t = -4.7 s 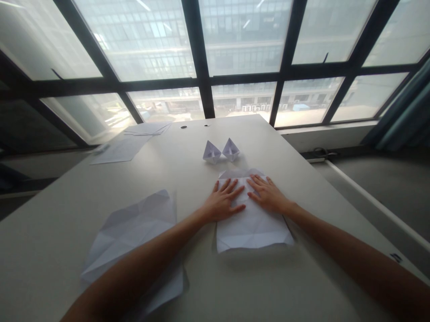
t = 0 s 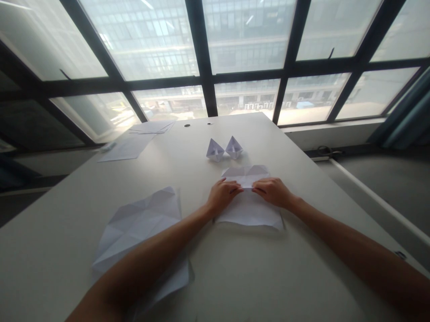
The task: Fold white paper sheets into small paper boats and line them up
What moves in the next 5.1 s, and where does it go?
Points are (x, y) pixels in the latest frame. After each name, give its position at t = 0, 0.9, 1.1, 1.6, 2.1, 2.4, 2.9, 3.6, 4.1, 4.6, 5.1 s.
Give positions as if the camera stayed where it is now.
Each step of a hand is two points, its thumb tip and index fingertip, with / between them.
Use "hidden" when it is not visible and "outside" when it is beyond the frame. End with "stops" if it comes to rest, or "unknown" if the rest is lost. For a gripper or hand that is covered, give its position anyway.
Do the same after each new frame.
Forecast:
white creased paper sheet: (248, 197) (247, 181) (246, 179) (249, 187) (250, 191) (247, 192) (247, 191) (249, 191) (251, 197) (252, 190) (252, 193)
left hand: (243, 190)/(244, 189) (222, 171)/(220, 179) (222, 170)/(219, 167) (235, 183)/(240, 180) (248, 200)/(249, 183) (248, 199)/(248, 180) (248, 199)/(245, 180) (236, 187)/(240, 184) (239, 189)/(239, 194) (242, 189)/(236, 173) (240, 192)/(245, 177)
right hand: (253, 190)/(252, 191) (264, 170)/(270, 159) (262, 171)/(266, 164) (261, 178)/(265, 166) (258, 182)/(255, 168) (248, 194)/(245, 179) (253, 189)/(253, 176) (263, 179)/(265, 171) (256, 187)/(253, 180) (258, 181)/(258, 171) (257, 185)/(256, 176)

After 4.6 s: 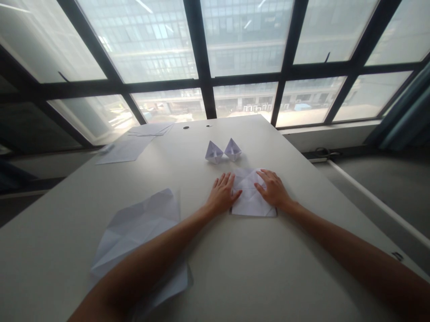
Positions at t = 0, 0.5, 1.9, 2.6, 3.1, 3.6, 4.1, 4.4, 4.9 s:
left hand: (241, 191)/(235, 175) (239, 194)/(244, 179) (233, 189)/(238, 181) (233, 188)/(234, 166) (230, 188)/(242, 183) (250, 207)/(254, 187) stops
right hand: (257, 183)/(257, 172) (256, 187)/(255, 178) (258, 183)/(260, 172) (260, 183)/(268, 159) (261, 185)/(252, 183) (260, 185)/(252, 178) (257, 183)/(249, 175) (250, 194)/(245, 181) (256, 187)/(254, 176)

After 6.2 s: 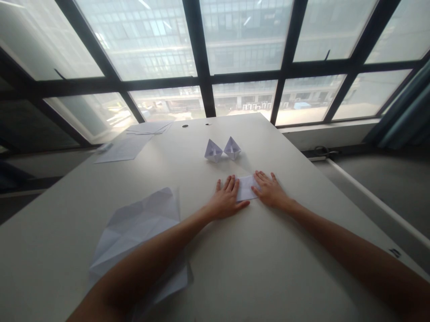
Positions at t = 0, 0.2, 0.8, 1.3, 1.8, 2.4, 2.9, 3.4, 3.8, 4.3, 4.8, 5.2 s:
left hand: (249, 202)/(240, 181) (249, 203)/(240, 180) (249, 204)/(251, 185) (249, 203)/(245, 182) unknown
right hand: (253, 187)/(254, 175) (253, 187)/(254, 175) (254, 190)/(244, 180) (253, 187)/(253, 175) unknown

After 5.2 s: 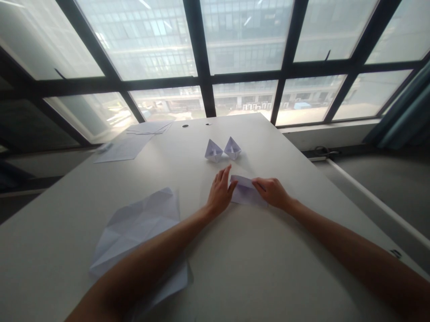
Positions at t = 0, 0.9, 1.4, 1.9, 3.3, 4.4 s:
left hand: (236, 180)/(232, 166) (239, 191)/(244, 182) (242, 197)/(249, 190) (243, 195)/(245, 178) (241, 193)/(243, 181) (244, 195)/(245, 183)
right hand: (253, 183)/(250, 185) (261, 179)/(256, 172) (261, 176)/(260, 171) (258, 180)/(255, 180) (246, 199)/(239, 185) (258, 185)/(251, 175)

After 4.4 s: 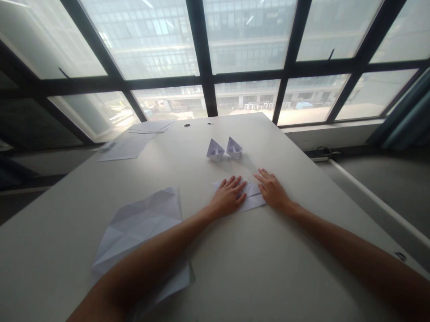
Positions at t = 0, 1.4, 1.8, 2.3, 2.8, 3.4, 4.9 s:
right hand: (260, 185)/(253, 175) (251, 193)/(242, 186) (251, 193)/(243, 187) (251, 193)/(242, 187) (251, 195)/(242, 191) (252, 191)/(245, 190) (249, 196)/(241, 192)

